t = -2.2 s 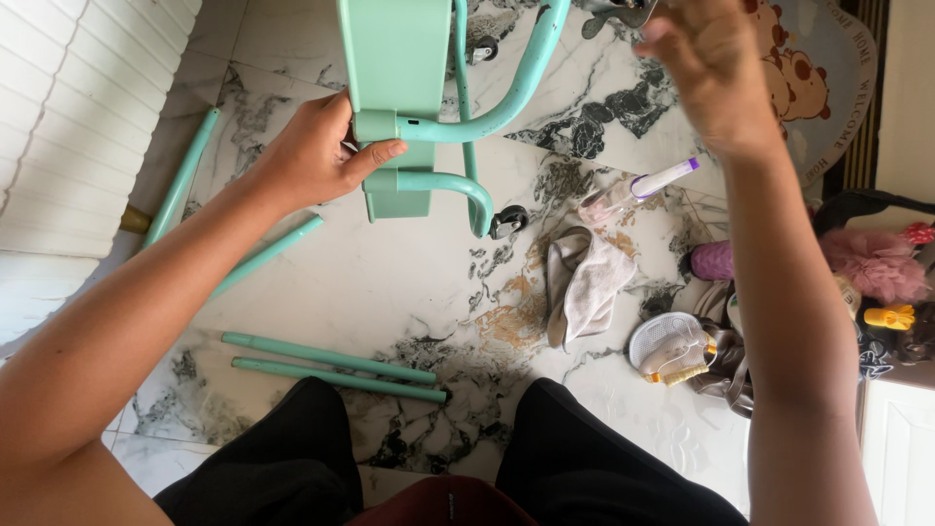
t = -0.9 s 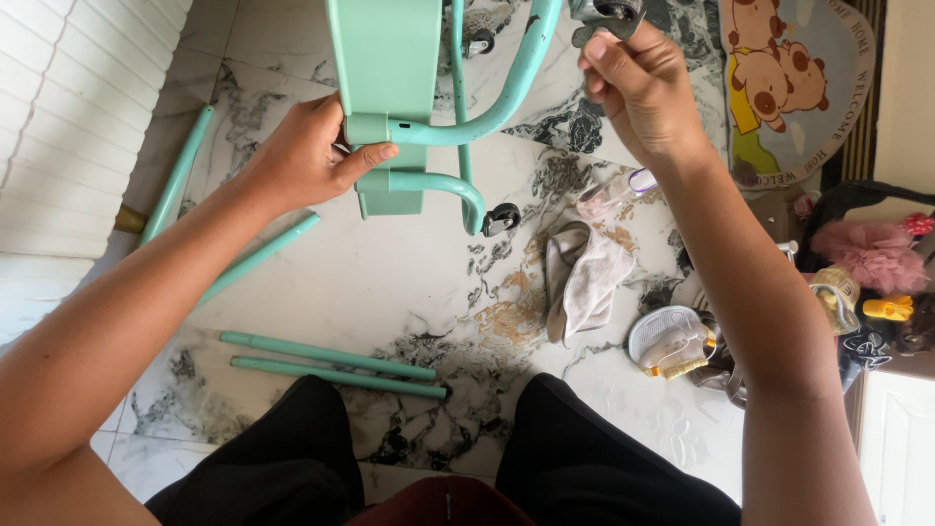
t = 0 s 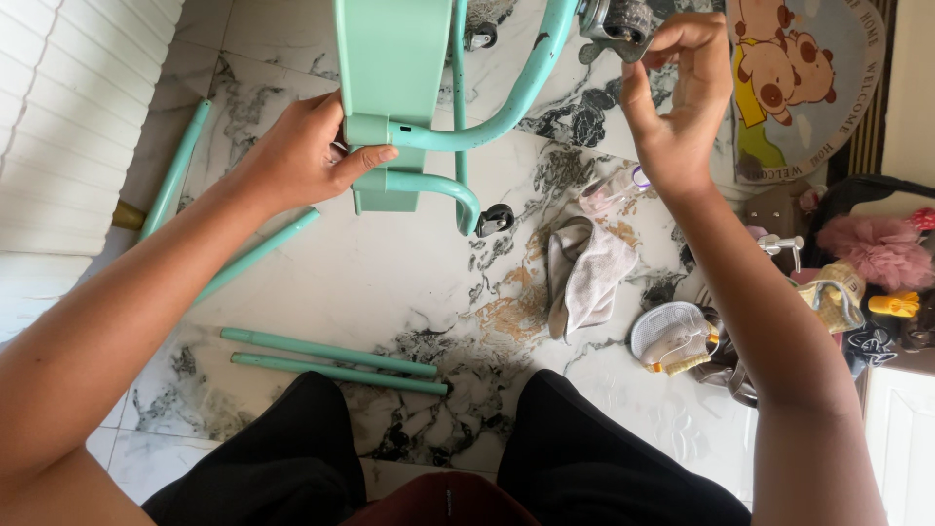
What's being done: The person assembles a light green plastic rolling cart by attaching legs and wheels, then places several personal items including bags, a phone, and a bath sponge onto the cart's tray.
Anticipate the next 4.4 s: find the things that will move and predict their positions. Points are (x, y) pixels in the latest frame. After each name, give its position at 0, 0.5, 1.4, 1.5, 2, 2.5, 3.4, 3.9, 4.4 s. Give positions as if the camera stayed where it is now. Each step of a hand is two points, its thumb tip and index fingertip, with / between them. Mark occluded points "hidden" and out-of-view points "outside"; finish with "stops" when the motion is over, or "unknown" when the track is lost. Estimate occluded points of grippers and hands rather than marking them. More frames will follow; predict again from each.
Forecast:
light green rolling cart with tray: (394, 85) (398, 83) (400, 85) (400, 86) (409, 90) (412, 93) (395, 92) (382, 93) (385, 94)
right hand: (627, 67)/(656, 56) (641, 78)/(647, 75) (612, 94)/(613, 111) (620, 96)/(619, 106) (642, 108)/(648, 63) (626, 102)/(630, 104) (610, 88)/(583, 75) (608, 75)/(612, 83) (644, 79)/(655, 95)

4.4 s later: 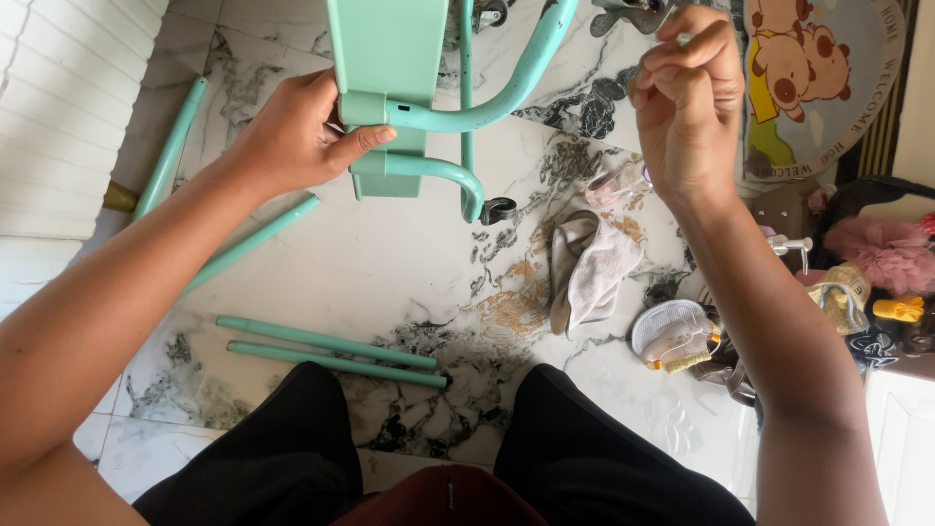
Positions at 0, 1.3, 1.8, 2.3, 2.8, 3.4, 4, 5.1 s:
light green rolling cart with tray: (392, 73) (381, 68) (381, 70) (382, 66) (426, 52) (448, 48) (395, 83) (405, 63)
left hand: (390, 135)/(371, 109) (387, 130)/(371, 106) (387, 132)/(371, 108) (390, 134)/(368, 111) (414, 117)/(387, 78) (420, 183)/(397, 134) (424, 171)/(404, 154) (307, 97)/(308, 57)
right hand: (665, 67)/(676, 84) outside/(566, 2) outside/(640, 38) (734, 38)/(721, 99) outside (517, 208)/(529, 190) (488, 210)/(488, 207) (520, 94)/(535, 30)

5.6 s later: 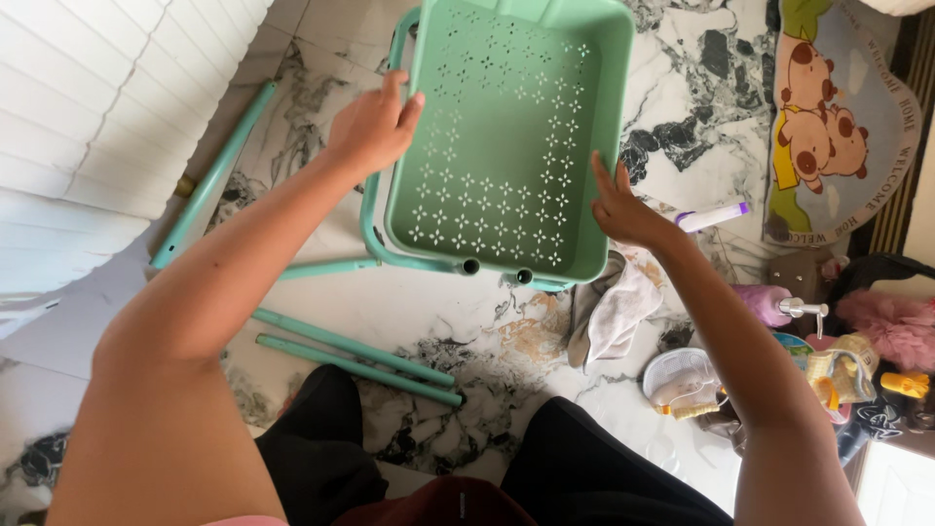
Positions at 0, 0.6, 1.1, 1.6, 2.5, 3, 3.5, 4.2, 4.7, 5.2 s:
light green rolling cart with tray: (504, 139) (492, 123) (508, 131) (610, 102) (560, 112) (572, 151) (593, 170) (594, 202) (583, 192) (610, 234)
white and grey cloth: (614, 307) (614, 307) (614, 307) (614, 307) (614, 307) (614, 307) (662, 369) (816, 313) (900, 307) (900, 307)
white and purple spray bottle: (690, 222) (690, 222) (690, 222) (690, 222) (690, 222) (690, 222) (690, 222) (777, 272) (814, 228) (787, 247)
left hand: (416, 100)/(397, 71) outside outside (386, 47)/(353, 12) (444, 125)/(406, 65) (438, 129)/(422, 69) (549, 240)/(542, 212) (522, 293)/(541, 290) (524, 293)/(536, 271) (568, 307)/(567, 294)
right hand: (592, 203)/(600, 150) outside (648, 59)/outside (678, 149)/(668, 136) (579, 263)/(578, 213) (645, 276)/(642, 260) (661, 383)/(643, 353) (756, 302)/(788, 264) (772, 225)/(809, 209) (736, 259)/(770, 237)

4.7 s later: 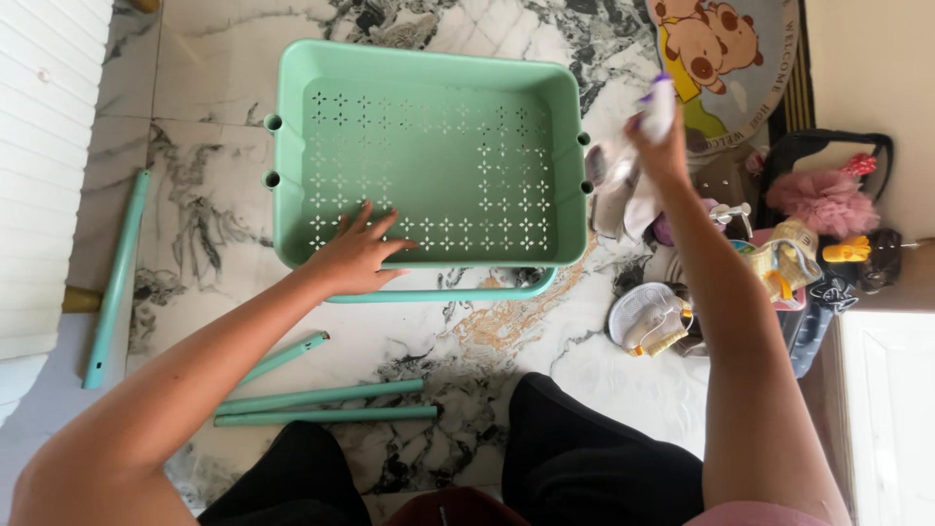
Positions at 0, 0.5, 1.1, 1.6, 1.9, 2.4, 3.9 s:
light green rolling cart with tray: (430, 161) (474, 190) (487, 197) (489, 195) (479, 186) (474, 179) (451, 175)
mint green pole: (118, 278) (118, 278) (118, 278) (118, 278) (118, 278) (118, 278) (124, 207)
mint green pole: (256, 371) (256, 371) (256, 371) (256, 371) (256, 371) (256, 371) (220, 328)
white and purple spray bottle: (653, 120) (644, 145) (633, 134) stops
left hand: (408, 276)/(417, 251) (455, 275)/(461, 260) (490, 197)/(494, 201) (369, 129)/(375, 82) (350, 132)/(364, 80) (349, 135)/(363, 83) (136, 269)/(96, 225)
right hand: (630, 128)/(660, 100) (618, 169)/(640, 138) (669, 212)/(673, 192) (484, 234)/(465, 194) (498, 222)/(497, 176) (466, 199)/(466, 157) (230, 368)/(185, 327)

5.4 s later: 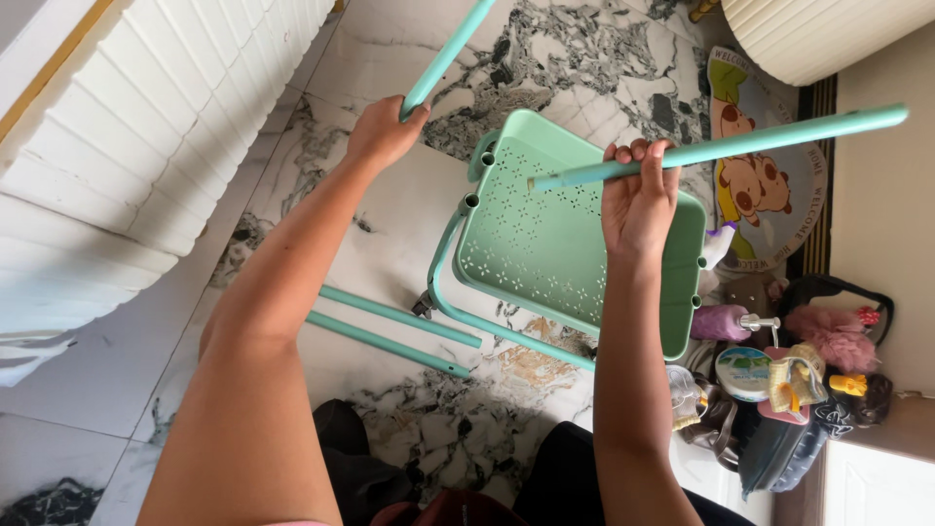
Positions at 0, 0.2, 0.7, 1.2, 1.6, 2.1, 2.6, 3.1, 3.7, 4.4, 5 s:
mint green pole: (432, 76) (430, 77) (406, 75) (407, 72) (475, 78) (558, 150) (636, 113) (493, 122) (517, 126) stops
mint green pole: (701, 150) (678, 146) (607, 89) (557, 119) (542, 92) (535, 100) stops
mint green pole: (397, 317) (397, 317) (397, 317) (397, 317) (397, 317) (397, 317) (397, 317) (380, 296) (433, 232) (741, 193) (854, 272)
left hand: (426, 107)/(411, 130) (424, 107)/(409, 130) (401, 110)/(388, 129) (404, 105)/(394, 128) (474, 117)/(460, 139) (454, 186)/(447, 181) (377, 276)/(381, 257) (347, 292)/(354, 273) (415, 229)/(378, 226) (592, 239)/(581, 242) (395, 380)/(400, 356)
right hand: (658, 151)/(652, 155) (646, 128)/(638, 141) (558, 88)/(553, 126) (504, 117)/(506, 143) (486, 128)/(505, 118) (544, 136)/(548, 130) (543, 127)/(527, 159) (446, 153)/(458, 177) (472, 250)/(476, 194) (815, 152)/(759, 191) (928, 238)/(880, 266)

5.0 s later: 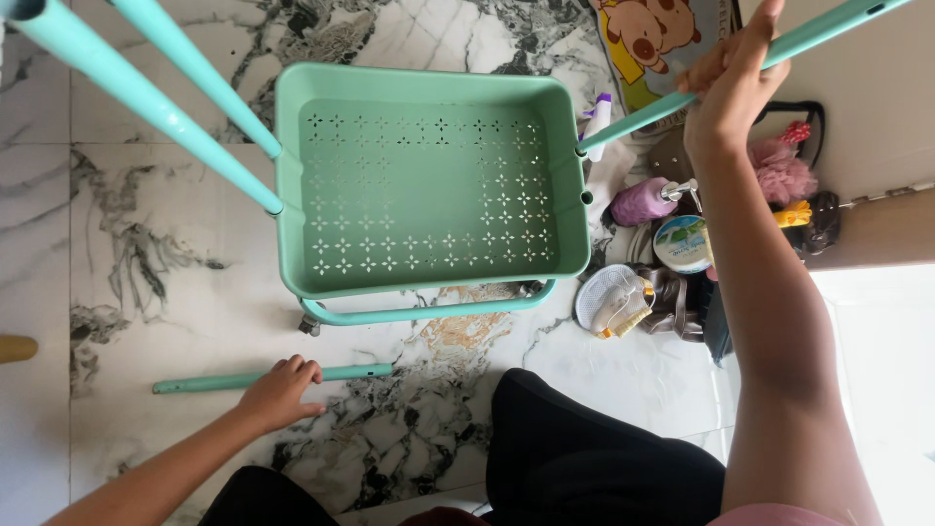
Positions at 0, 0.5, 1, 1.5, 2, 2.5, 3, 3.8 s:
light green rolling cart with tray: (431, 183) (431, 183) (431, 183) (431, 183) (431, 183) (431, 183) (405, 166) (401, 168)
mint green pole: (716, 88) (700, 85) (676, 75) (698, 58) (646, 36) (635, 47) stops
mint green pole: (273, 380) (315, 366) (403, 182) (438, 52) (526, 64) (618, 100) (722, 71) (727, 61)
left hand: (319, 410)/(313, 384) (357, 375)/(362, 361) (410, 221)/(419, 204) (432, 45)/(431, 5) (521, 108)/(521, 66) (536, 109)/(526, 31) (466, 215)/(463, 198) (462, 235)/(466, 198)
right hand: (777, 12)/(741, 68) (756, 6)/(735, 61) (669, 11)/(679, 66) (682, 13)/(677, 71) (617, 1)/outside (587, 85)/(570, 116) (703, 48)/(676, 97) (656, 73)/(641, 96)

